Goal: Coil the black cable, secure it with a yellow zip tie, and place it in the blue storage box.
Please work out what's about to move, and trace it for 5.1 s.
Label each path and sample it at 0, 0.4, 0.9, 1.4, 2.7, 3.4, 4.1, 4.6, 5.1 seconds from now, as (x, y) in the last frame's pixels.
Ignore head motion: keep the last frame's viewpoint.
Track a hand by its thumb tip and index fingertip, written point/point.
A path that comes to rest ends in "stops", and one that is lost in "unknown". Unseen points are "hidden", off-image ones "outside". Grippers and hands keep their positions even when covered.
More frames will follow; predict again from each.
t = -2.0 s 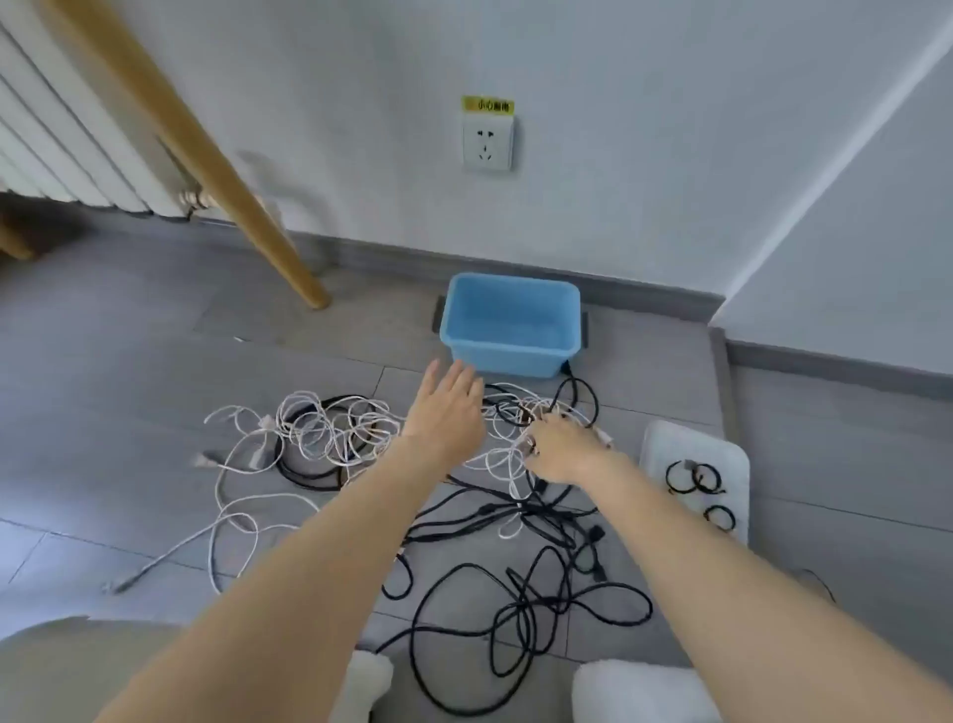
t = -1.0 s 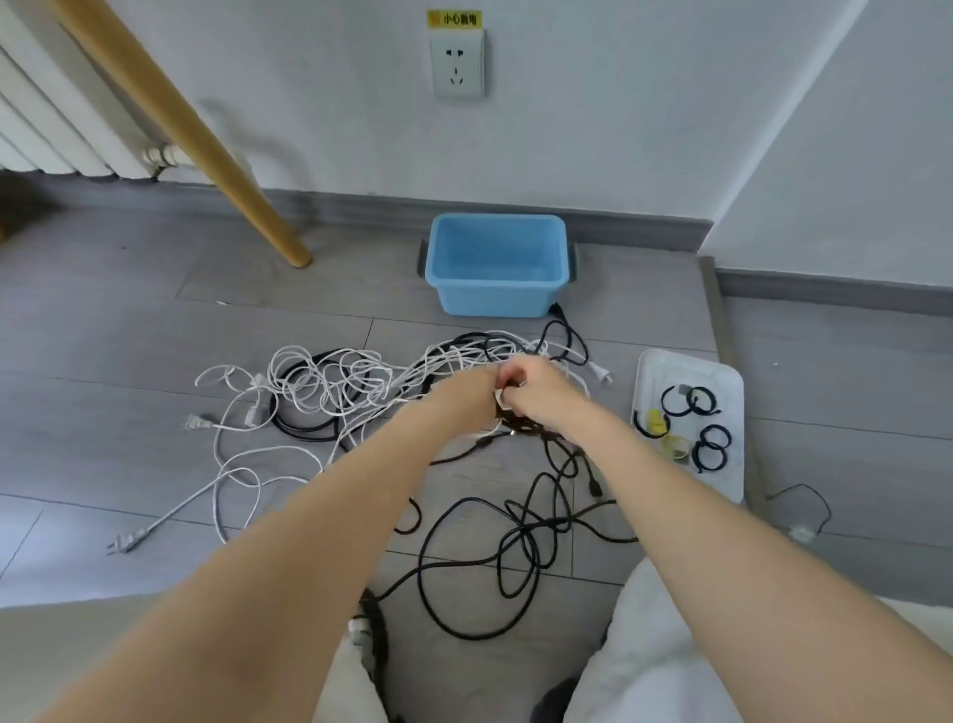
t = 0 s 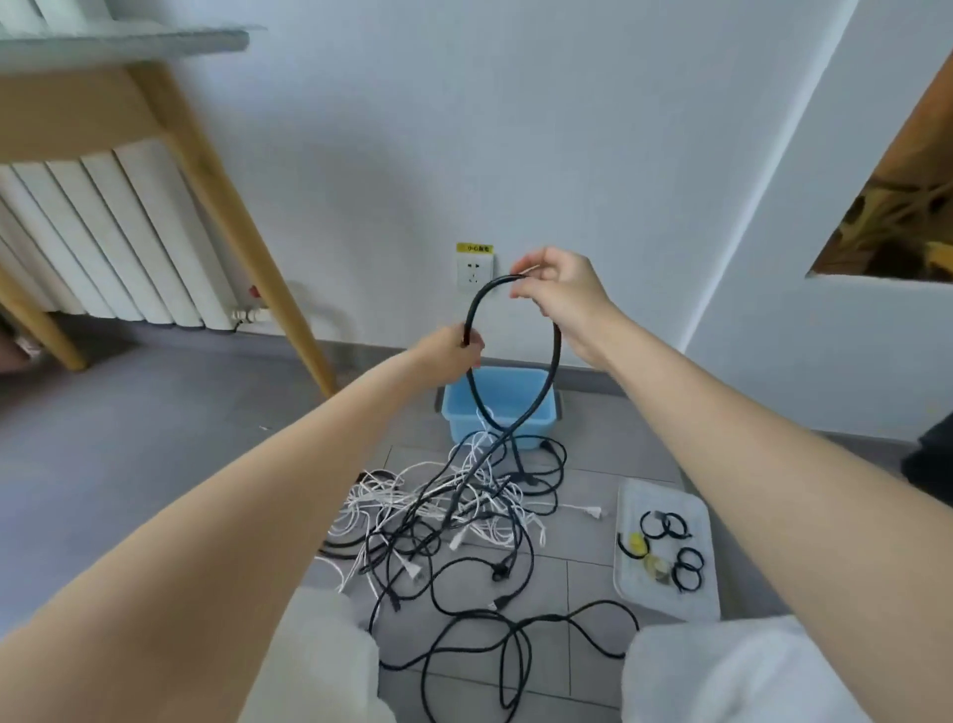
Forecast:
black HDMI cable: (506, 280) (534, 342) (520, 366) (561, 310) (457, 390) (495, 343) (457, 385) (499, 383) (446, 306)
left hand: (474, 341)/(483, 355) (493, 397)/(500, 407) (502, 360)/(507, 395) (488, 386)/(492, 413) (434, 325)/(434, 308) (510, 297)/(575, 318) (479, 344)/(490, 317) (527, 352)/(557, 411) (459, 267)/(499, 254)
right hand: (515, 293)/(513, 275) (556, 346)/(557, 326) (568, 373)/(554, 342) (602, 317)/(589, 324) (490, 410)/(522, 411) (551, 304)/(563, 346) (490, 414)/(513, 419) (518, 373)/(539, 346) (529, 327)/(523, 357)

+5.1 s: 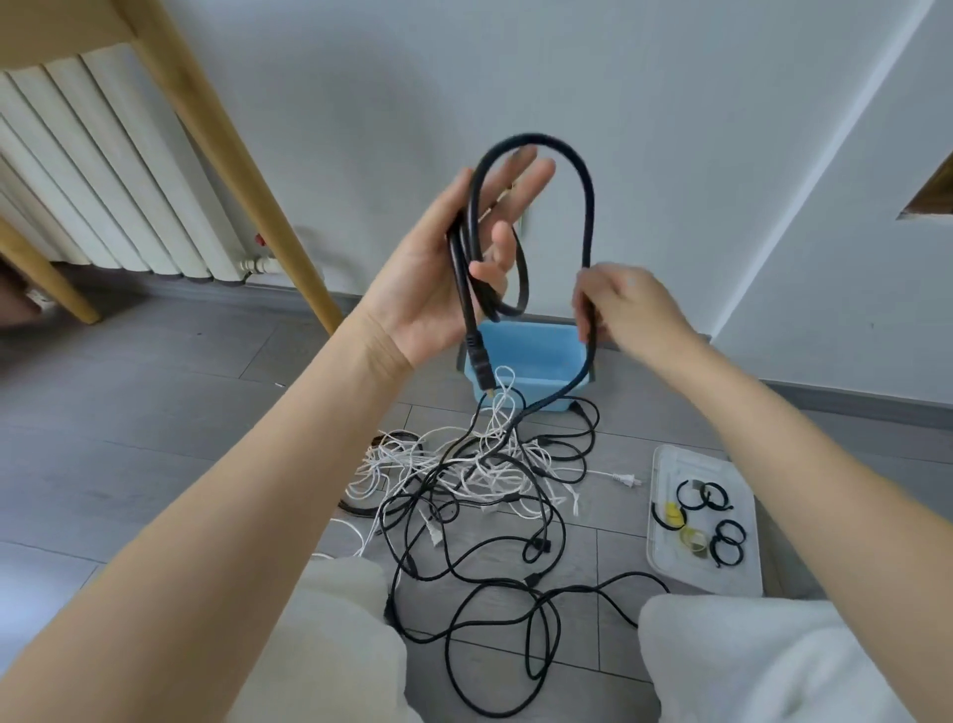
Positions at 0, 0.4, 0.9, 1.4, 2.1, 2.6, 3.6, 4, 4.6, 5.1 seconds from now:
black HDMI cable: (476, 246) (499, 269) (485, 297) (487, 377) (533, 384) (557, 369) (572, 225) (554, 334) (492, 233) (576, 208)
left hand: (499, 188)/(551, 172) (507, 217)/(571, 236) (518, 225)/(519, 209) (547, 373)/(557, 414) (578, 373)/(580, 422) (574, 310)/(566, 359) (546, 280)/(573, 284) (547, 312)/(538, 310) (454, 242)/(436, 247) (546, 243)/(547, 237)
right hand: (578, 274)/(570, 311) (621, 237)/(600, 274) (487, 400)/(518, 421) (544, 391)/(539, 352) (559, 391)/(566, 370) (555, 339)/(557, 319) (581, 175)/(643, 203) (541, 308)/(564, 305) (512, 349)/(486, 275) (597, 194)/(636, 228)

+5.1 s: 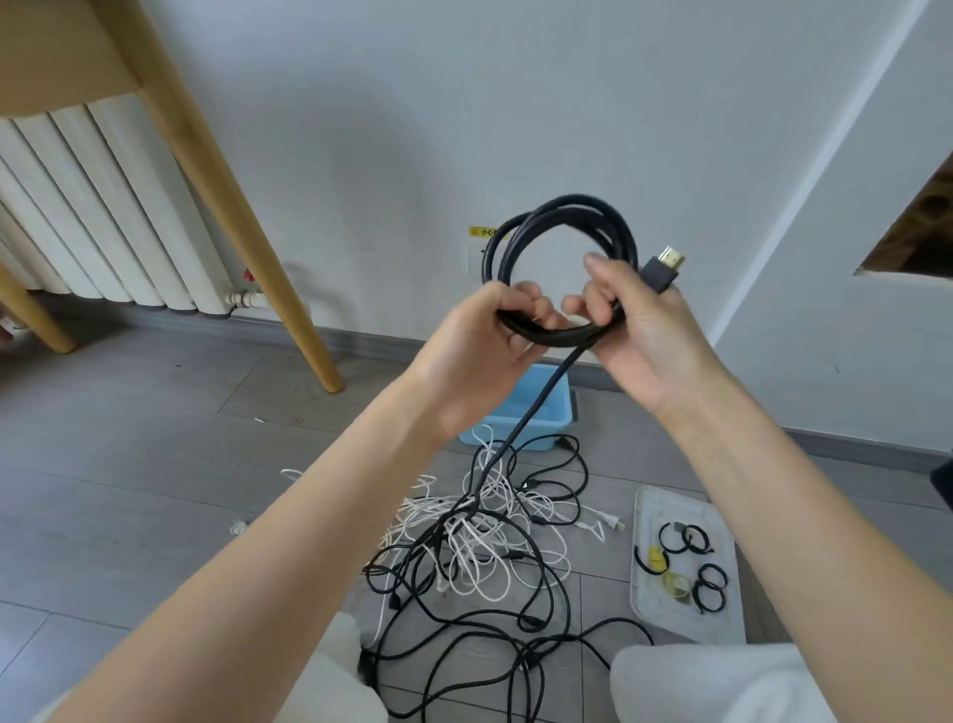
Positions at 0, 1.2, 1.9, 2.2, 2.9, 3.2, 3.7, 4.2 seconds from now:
black HDMI cable: (561, 273) (530, 362) (573, 265) (541, 414) (517, 346) (519, 391) (532, 418) (475, 292)
left hand: (533, 303)/(534, 299) (519, 287)/(501, 314) (501, 244)/(547, 252) (576, 382)/(560, 383) (496, 260)/(473, 293) (538, 288)/(514, 356) (571, 324)/(527, 372) (429, 204)/(432, 263)
right hand: (580, 259)/(617, 295) (515, 369)/(523, 365) (559, 217)/(609, 245) (528, 373)/(527, 382) (555, 273)/(539, 306) (559, 275)/(544, 301) (520, 303)/(532, 338) (524, 327)/(505, 375)

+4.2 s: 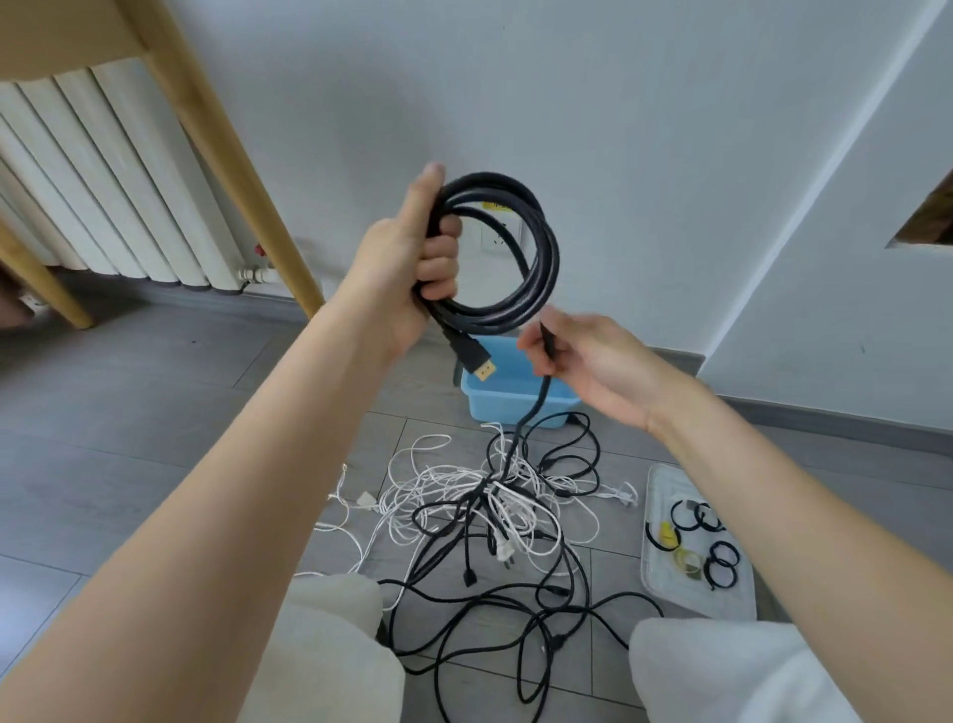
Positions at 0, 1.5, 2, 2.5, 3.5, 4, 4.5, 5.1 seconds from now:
black HDMI cable: (488, 256) (530, 293) (511, 265) (577, 395) (535, 257) (557, 315) (531, 324) (477, 272)
left hand: (441, 162)/(444, 225) (507, 223)/(496, 261) (457, 232)/(512, 252) (548, 353)/(599, 280) (525, 275)/(525, 285) (527, 328)/(532, 339) (512, 289)/(516, 290) (484, 289)/(476, 287)
right hand: (539, 294)/(519, 344) (542, 250)/(547, 287) (479, 313)/(470, 287) (523, 353)/(513, 360) (530, 271)/(542, 283) (560, 285)/(579, 291) (514, 318)/(530, 312) (525, 389)/(480, 310)

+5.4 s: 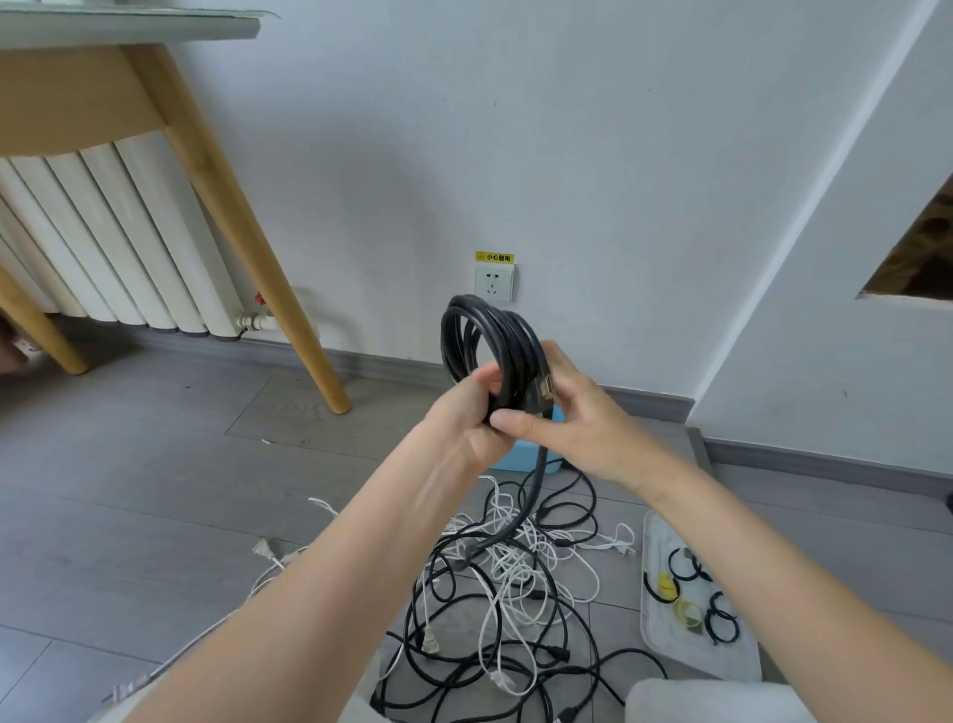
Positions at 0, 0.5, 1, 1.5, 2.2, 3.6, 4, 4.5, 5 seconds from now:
black HDMI cable: (494, 355) (554, 372) (534, 432) (556, 341) (545, 339) (588, 349) (551, 485) (534, 374) (572, 308)
left hand: (515, 369)/(521, 368) (552, 370)/(549, 369) (574, 354)/(535, 390) (504, 290)/(528, 330) (515, 282)/(520, 308) (538, 380)/(515, 360) (605, 440)/(600, 386) (502, 284)/(509, 326) (508, 290)/(527, 318)
right hand: (486, 416)/(478, 373) (560, 342)/(606, 362) (527, 402)/(546, 401) (557, 326)/(568, 326) (557, 346)/(557, 318) (595, 299)/(614, 331) (503, 400)/(517, 456) (529, 377)/(536, 362) (563, 319)/(573, 339)

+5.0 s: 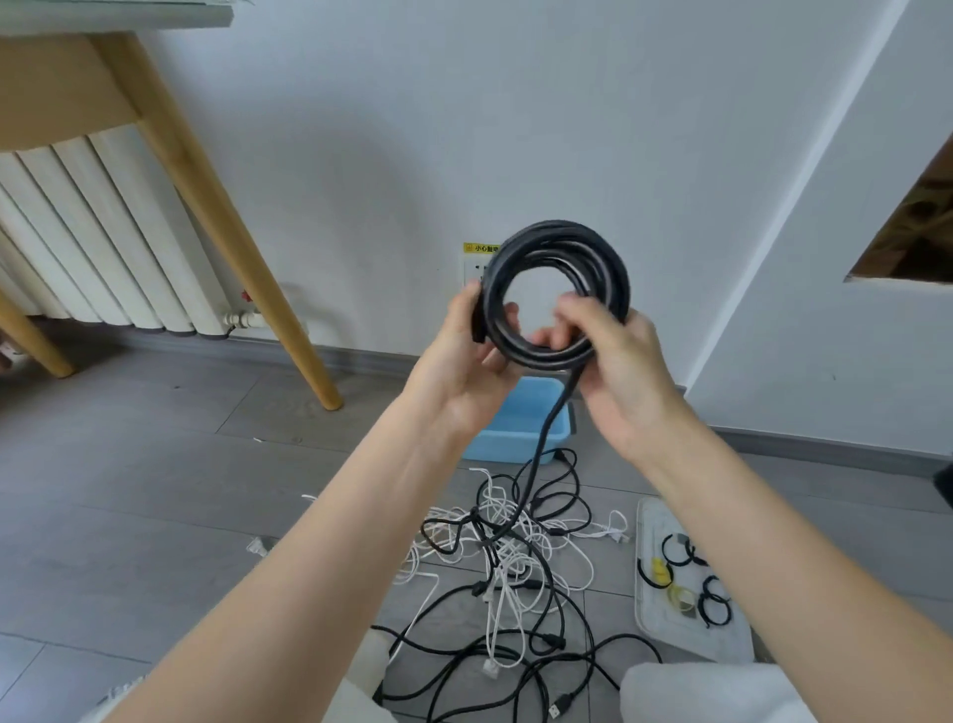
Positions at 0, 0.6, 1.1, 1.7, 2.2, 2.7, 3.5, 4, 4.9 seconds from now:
black HDMI cable: (554, 295) (523, 427) (517, 375) (497, 309) (503, 291) (530, 318) (520, 393) (542, 392) (465, 302)
left hand: (490, 278)/(509, 306) (556, 364)/(523, 367) (533, 281)/(525, 312) (468, 215)/(494, 276) (455, 209)/(488, 256) (466, 286)/(504, 319) (502, 368)/(500, 368) (506, 379)/(464, 288) (453, 299)/(459, 316)
right hand: (545, 307)/(555, 327) (524, 402)/(520, 390) (614, 271)/(542, 367) (559, 317)/(518, 367) (583, 248)/(563, 274) (524, 326)/(537, 315) (519, 375)/(517, 362) (549, 365)/(550, 364) (468, 428)/(459, 336)

